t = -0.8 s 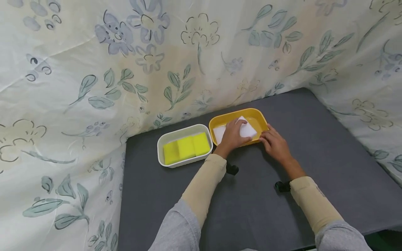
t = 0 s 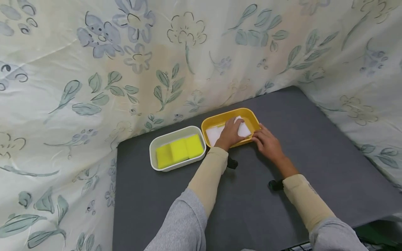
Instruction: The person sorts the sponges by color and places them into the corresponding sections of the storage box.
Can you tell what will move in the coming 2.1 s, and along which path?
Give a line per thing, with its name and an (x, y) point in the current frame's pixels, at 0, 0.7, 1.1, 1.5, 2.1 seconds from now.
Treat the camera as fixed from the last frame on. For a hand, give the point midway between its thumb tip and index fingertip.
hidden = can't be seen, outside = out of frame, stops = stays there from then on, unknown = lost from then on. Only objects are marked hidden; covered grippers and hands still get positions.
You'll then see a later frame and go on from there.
left hand: (247, 129) (246, 130) (239, 124) stops

